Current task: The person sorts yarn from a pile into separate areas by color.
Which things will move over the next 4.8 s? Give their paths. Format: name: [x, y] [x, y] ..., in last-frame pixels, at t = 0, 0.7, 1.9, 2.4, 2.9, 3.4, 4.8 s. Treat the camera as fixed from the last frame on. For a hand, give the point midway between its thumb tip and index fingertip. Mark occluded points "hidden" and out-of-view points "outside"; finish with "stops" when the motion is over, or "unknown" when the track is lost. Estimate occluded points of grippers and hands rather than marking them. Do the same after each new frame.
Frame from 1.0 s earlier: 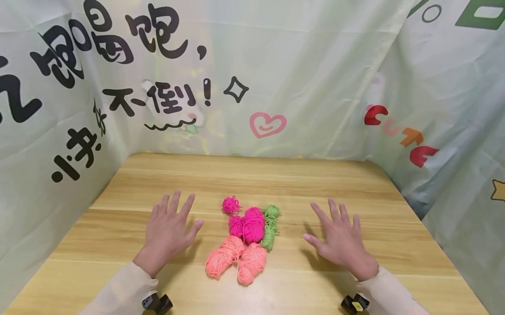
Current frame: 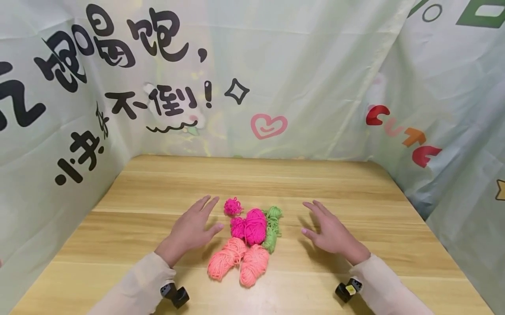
left hand: [224, 212] [242, 207] [271, 218] [282, 222] [286, 221] [283, 223] [280, 233]
right hand: [308, 218] [298, 214] [291, 204] [286, 207] [284, 208] [283, 205] [275, 212]

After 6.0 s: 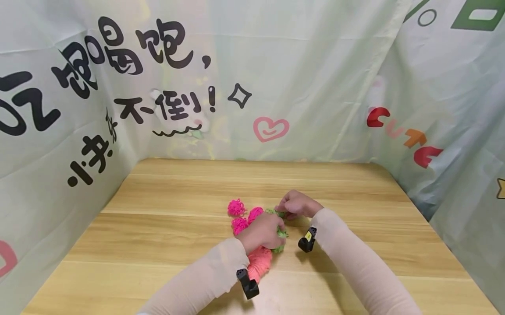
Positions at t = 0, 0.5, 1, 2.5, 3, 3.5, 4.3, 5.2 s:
loose green yarn tangle: [278, 214] [280, 213] [283, 214] [291, 211] [296, 207] [301, 204] [312, 200] [326, 199]
right hand: [283, 212] [283, 208] [286, 205] [302, 193] [307, 191] [313, 187] [326, 184] [340, 184]

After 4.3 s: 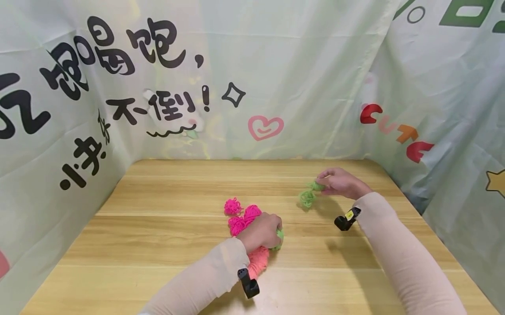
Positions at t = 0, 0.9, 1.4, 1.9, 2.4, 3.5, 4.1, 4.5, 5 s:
loose green yarn tangle: [308, 198] [321, 196] [326, 196] [329, 196] [334, 196] [340, 197] [347, 190] [344, 195] [341, 194]
small green yarn bundle: [279, 238] [281, 239] [284, 236] [285, 229] [286, 221] [286, 209] [289, 205] stops
left hand: [282, 240] [287, 241] [289, 237] [291, 229] [294, 220] [295, 209] [297, 204] stops
right hand: [321, 181] [335, 181] [341, 181] [345, 182] [348, 183] [356, 182] [363, 176] [359, 181] [351, 184]

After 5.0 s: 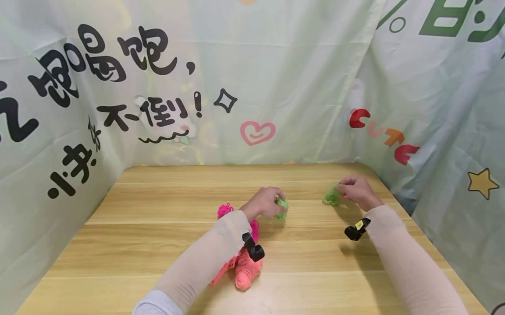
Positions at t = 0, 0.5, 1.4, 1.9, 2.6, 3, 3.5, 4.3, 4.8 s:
small green yarn bundle: [282, 207] [286, 206] [293, 203] [297, 203] [306, 204] [306, 203] [311, 202] [317, 200] [319, 200]
left hand: [291, 207] [295, 206] [301, 200] [305, 201] [312, 202] [312, 200] [317, 199] [323, 198] [324, 199]
right hand: [342, 186] [338, 191] [335, 196] stops

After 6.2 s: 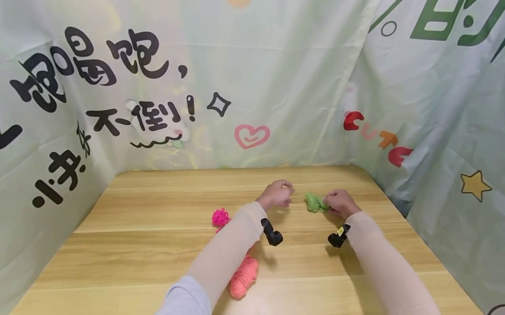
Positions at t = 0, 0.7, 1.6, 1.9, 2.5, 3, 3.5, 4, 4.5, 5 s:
left hand: [299, 189] [278, 185] [255, 191] [246, 194] [226, 197] [223, 211] [220, 218] [220, 220] [219, 223] [218, 225]
right hand: [330, 201] [336, 191] [310, 185] [299, 191] [280, 203] [266, 213] [255, 217] [249, 221] [244, 226] [243, 227]

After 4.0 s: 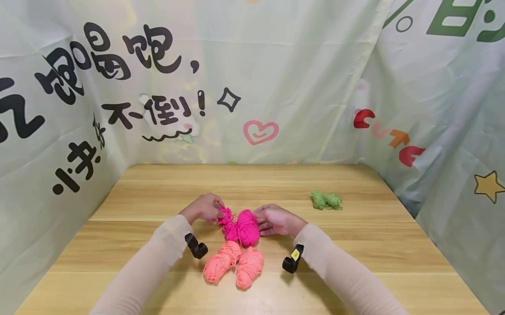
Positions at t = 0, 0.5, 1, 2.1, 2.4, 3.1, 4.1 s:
large magenta yarn skein: [248, 228] [246, 229] [246, 230] [250, 221] [252, 217] [256, 210] [262, 203]
right hand: [256, 216] [251, 221] [250, 222] [254, 213] [256, 209] [261, 202] [267, 197]

